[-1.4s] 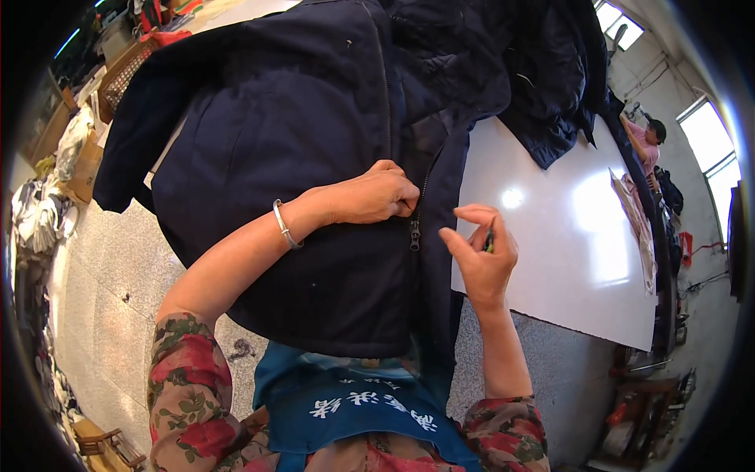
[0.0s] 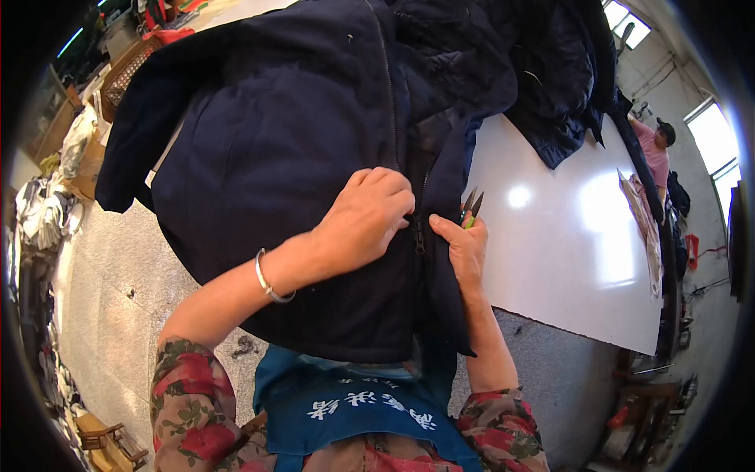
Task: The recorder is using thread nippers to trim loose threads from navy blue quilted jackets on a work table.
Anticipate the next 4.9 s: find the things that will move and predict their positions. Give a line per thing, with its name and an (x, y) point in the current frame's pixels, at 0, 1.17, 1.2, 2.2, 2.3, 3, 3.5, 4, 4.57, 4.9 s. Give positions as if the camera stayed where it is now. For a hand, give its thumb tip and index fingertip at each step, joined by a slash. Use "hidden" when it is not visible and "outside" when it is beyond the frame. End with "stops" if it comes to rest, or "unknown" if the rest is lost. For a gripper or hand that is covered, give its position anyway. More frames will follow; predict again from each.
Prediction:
navy blue hooded jacket: (336, 171) (325, 161) (326, 162) (320, 147) (321, 150) (323, 157) (327, 155) (327, 156) (338, 156) (332, 155)
yellow-green thread nippers: (471, 210) (461, 202) (461, 200) (455, 212) (456, 212) (459, 217) (437, 221) (405, 222) (432, 152) (415, 54)
left hand: (400, 230)/(403, 221) (370, 338)/(369, 337) (368, 336)/(367, 337) (376, 287)/(374, 283) (372, 302)/(370, 302) (393, 303)/(395, 294) (394, 304)/(397, 294) (394, 308)/(398, 297) (398, 321)/(402, 311) (346, 353)/(351, 340)
right hand: (431, 216)/(439, 208) (424, 200)/(424, 196) (425, 200)/(425, 197) (425, 201)/(428, 204) (423, 201)/(425, 203) (425, 204)/(432, 213) (431, 221)/(435, 195) (418, 229)/(421, 222) (439, 152)/(451, 151) (428, 58)/(435, 54)

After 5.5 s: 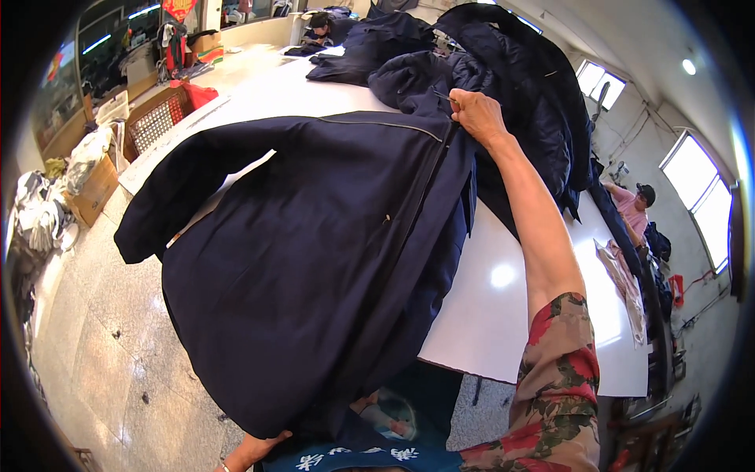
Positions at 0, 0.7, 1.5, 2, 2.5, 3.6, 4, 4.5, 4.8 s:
navy blue hooded jacket: (342, 242) (336, 249) (338, 241) (325, 165) (430, 189) (393, 258) (390, 257) stops
yellow-green thread nippers: (448, 100) (508, 161) (578, 123) (631, 94) hidden (477, 177) (476, 189) (473, 189) (470, 188)
left hand: (292, 434)/(277, 409) (210, 418)/(207, 415) (247, 143)/(254, 130) unknown
right hand: (457, 111)/(457, 107) (505, 173)/(506, 173) (457, 171)/(448, 167) (615, 95)/(626, 91) (682, 102)/(683, 80) (454, 187)/(462, 181) (452, 188)/(460, 185) stops

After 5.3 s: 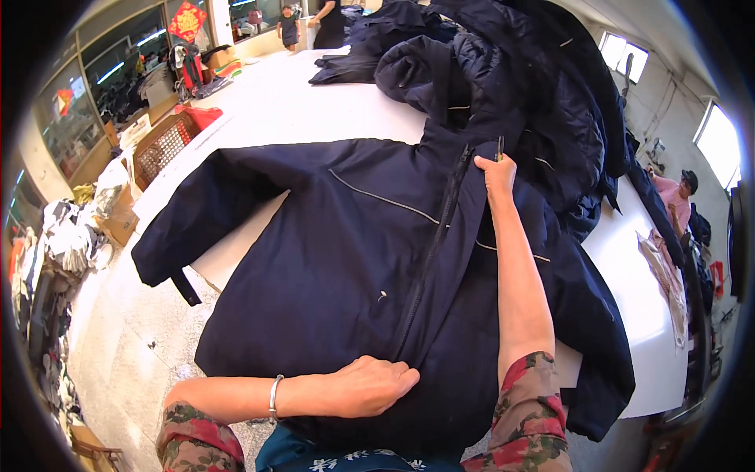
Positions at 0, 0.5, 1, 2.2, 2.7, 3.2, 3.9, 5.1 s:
yellow-green thread nippers: (500, 150) (503, 168) (499, 167) (485, 144) (482, 148) (480, 151) (470, 157) (460, 235)
left hand: (396, 390)/(397, 380) (470, 194)/(466, 190) (475, 156)/(464, 154) (473, 131)/(465, 132) (477, 137)/(468, 136) (474, 138)/(465, 138) (182, 308)/(181, 310) (303, 272)/(290, 269)
right hand: (471, 158)/(479, 158) (476, 164)/(483, 159) (473, 168)/(478, 158) (483, 147)/(494, 151) (482, 150)/(492, 157) (483, 150)/(492, 158) (465, 165)/(476, 165) (456, 234)/(463, 228)

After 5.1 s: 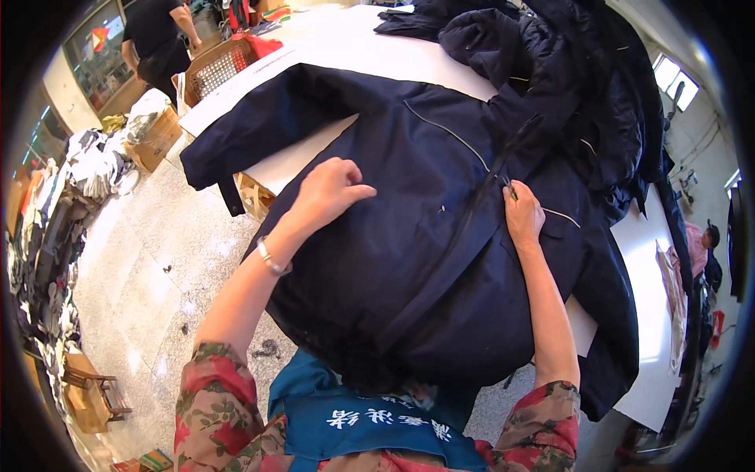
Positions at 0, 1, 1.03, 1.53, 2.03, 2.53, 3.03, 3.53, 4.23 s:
navy blue hooded jacket: (442, 230) (442, 230) (442, 230) (442, 230) (444, 231) (436, 225) (438, 229) (449, 226) (430, 200)
yellow-green thread nippers: (511, 190) (574, 226) (573, 229) (547, 231) (576, 189) (577, 193) (538, 220) (481, 191) (479, 121)
left hand: (368, 188)/(354, 184) (354, 145)/(335, 133) (360, 144)/(344, 132) (373, 132)/(374, 107) (475, 223)/(485, 205) (446, 188)/(457, 175) (455, 254)/(464, 225) (356, 156)/(336, 136) (349, 77)/(339, 63)
right hand: (507, 188)/(514, 185) (577, 226)/(584, 220) (573, 234)/(579, 227) (552, 232)/(551, 219) (562, 190)/(565, 193) (562, 193)/(564, 197) (523, 221)/(522, 229) (478, 200)/(483, 204) (470, 131)/(473, 133)

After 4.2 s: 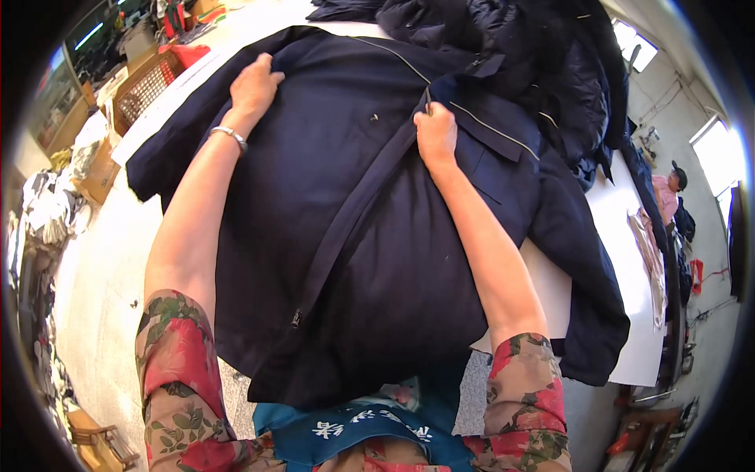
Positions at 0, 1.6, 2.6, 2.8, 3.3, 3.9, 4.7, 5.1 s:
navy blue hooded jacket: (383, 195) (376, 209) (361, 215) (367, 213) (376, 215) (366, 231) (353, 239) (373, 212)
yellow-green thread nippers: (428, 106) (466, 124) (350, 213) (374, 218) (411, 240) (414, 234) (395, 191) (558, 185)
left hand: (280, 76)/(268, 62) (382, 242)/(376, 220) (250, 300)/(251, 296) (285, 275)/(290, 250) (242, 291)/(244, 277) (276, 370)/(282, 354) (236, 380)/(241, 342) (219, 269)/(197, 240)
right hand: (419, 118)/(423, 119) (453, 126)/(449, 139) (364, 212)/(350, 200) (385, 222)/(372, 213) (406, 240)/(395, 231) (398, 238)/(388, 222) (381, 199)/(397, 186) (541, 188)/(561, 178)

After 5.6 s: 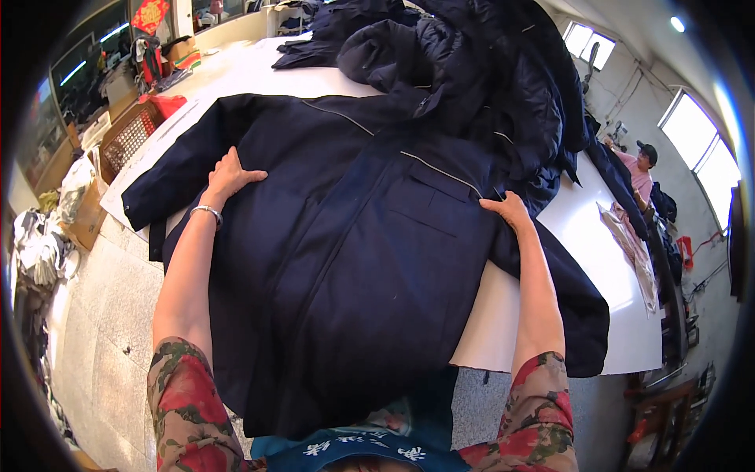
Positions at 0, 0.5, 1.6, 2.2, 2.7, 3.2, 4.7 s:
navy blue hooded jacket: (360, 236) (363, 221) (302, 267) (302, 267) (302, 267) (309, 243) (326, 264)
yellow-green thread nippers: (500, 197) (534, 126) (407, 181) (350, 249) (356, 285) (333, 382) (420, 410)
left hand: (262, 176)/(233, 150) (230, 110)/(221, 103) (240, 264)/(242, 252) (310, 333)/(298, 331) (301, 406)/(300, 389) (304, 388)/(308, 379) (333, 373)/(344, 351)
right hand: (482, 201)/(507, 193) (510, 133)/(519, 124) (408, 179)/(405, 168) (350, 253)/(348, 242) (333, 299)/(321, 278) (330, 383)/(326, 378) (417, 412)/(420, 406)

